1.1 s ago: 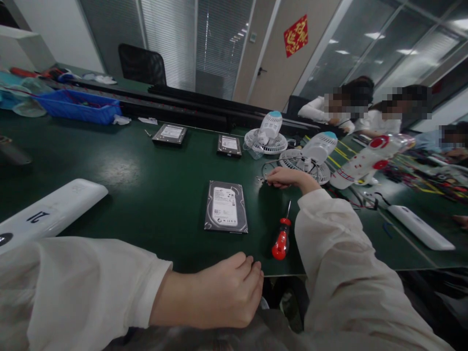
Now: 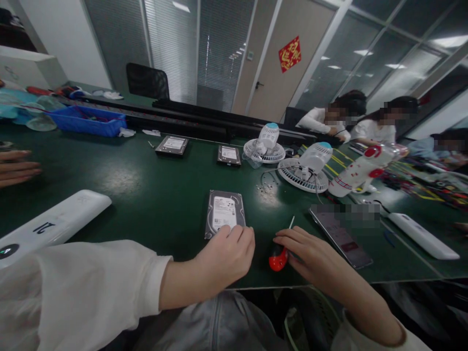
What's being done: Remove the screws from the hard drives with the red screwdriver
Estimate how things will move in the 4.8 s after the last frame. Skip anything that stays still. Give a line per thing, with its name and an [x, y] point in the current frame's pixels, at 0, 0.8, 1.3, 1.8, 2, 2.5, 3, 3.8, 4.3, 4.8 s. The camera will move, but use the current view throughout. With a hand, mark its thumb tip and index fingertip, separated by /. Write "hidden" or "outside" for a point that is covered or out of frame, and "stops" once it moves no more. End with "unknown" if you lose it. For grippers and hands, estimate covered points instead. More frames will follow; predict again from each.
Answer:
red and black screwdriver: [281, 250] [300, 153] [291, 171] [282, 173] [280, 172] [280, 171] [272, 170] [273, 172] [270, 172] [268, 171]
left hand: [244, 244]/[249, 233] [243, 240]/[246, 224] [253, 256]/[254, 235] stops
right hand: [290, 252]/[273, 245] [293, 155]/[338, 124] [284, 171]/[318, 135] [274, 176]/[304, 139] [272, 177]/[303, 139] [273, 183]/[300, 145] [262, 168]/[275, 144] [276, 164]/[286, 132] [273, 164]/[277, 135] [263, 167]/[274, 132]

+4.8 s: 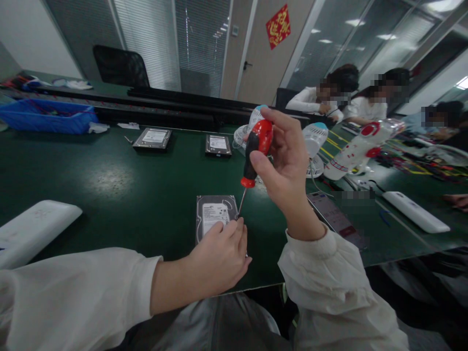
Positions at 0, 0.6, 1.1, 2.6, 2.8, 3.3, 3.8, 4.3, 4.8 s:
red and black screwdriver: [254, 162] [258, 163] [264, 163] [260, 164] [260, 164] [261, 162] [241, 160] [201, 170] [209, 164]
right hand: [250, 156]/[260, 110] [244, 158]/[259, 120] [246, 156]/[277, 126] [263, 159]/[268, 115] [248, 158]/[263, 121] [257, 155]/[266, 116] [244, 159]/[263, 134] [212, 168]/[217, 171] [197, 165]/[203, 164]

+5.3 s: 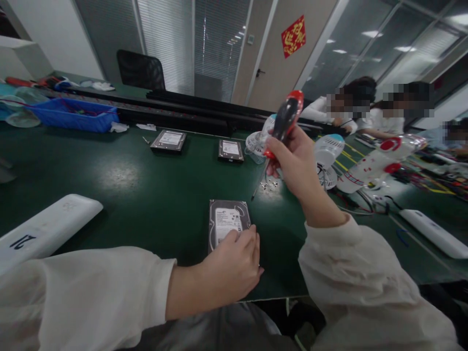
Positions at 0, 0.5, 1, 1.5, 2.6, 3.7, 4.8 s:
red and black screwdriver: [279, 134] [293, 169] [282, 172] [283, 173] [290, 174] [295, 175] [294, 175]
right hand: [260, 137]/[268, 134] [272, 179]/[277, 168] [260, 188]/[266, 174] [259, 187]/[269, 173] [261, 188]/[278, 163] [267, 186]/[283, 163] [262, 190]/[281, 161]

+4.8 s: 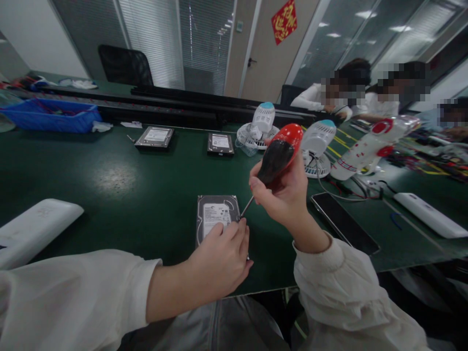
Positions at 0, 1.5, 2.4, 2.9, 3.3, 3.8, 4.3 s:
right hand: [245, 181]/[262, 148] [279, 156]/[291, 123] [273, 158]/[286, 119] [279, 157]/[286, 120] [274, 161]/[290, 118] [291, 156]/[292, 120] [288, 156]/[291, 118]

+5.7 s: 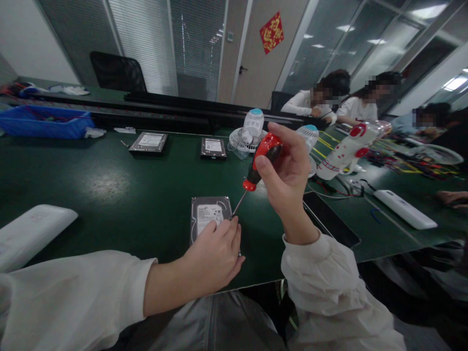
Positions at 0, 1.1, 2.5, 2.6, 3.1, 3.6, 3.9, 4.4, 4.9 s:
red and black screwdriver: [259, 167] [255, 166] [261, 168] [259, 165] [256, 164] [259, 164] [260, 167] [274, 168] [307, 187]
right hand: [261, 161]/[270, 127] [270, 158]/[272, 123] [262, 158]/[271, 129] [272, 156]/[271, 128] [277, 154]/[269, 127] [278, 154]/[268, 128] [270, 157]/[270, 130] [274, 151]/[287, 126] [284, 183]/[317, 167]

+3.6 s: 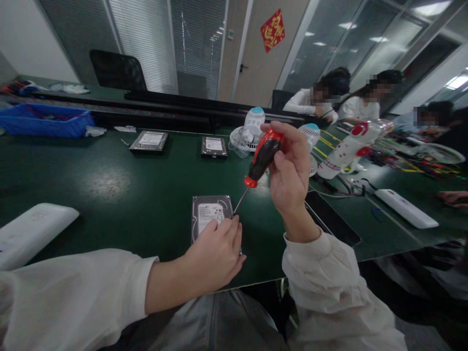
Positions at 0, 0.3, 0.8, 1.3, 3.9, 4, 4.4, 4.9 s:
red and black screwdriver: [260, 163] [262, 166] [275, 167] [309, 186] [274, 229] stops
left hand: [245, 252]/[241, 224] [245, 253]/[240, 224] [246, 253]/[241, 224] [249, 257]/[242, 226] [243, 178]/[239, 178] [245, 178]/[241, 178] [254, 175]/[250, 175] [229, 181]/[219, 188]
right hand: [280, 152]/[270, 127] [272, 155]/[272, 128] [275, 150]/[289, 124] [286, 182]/[319, 166] unknown

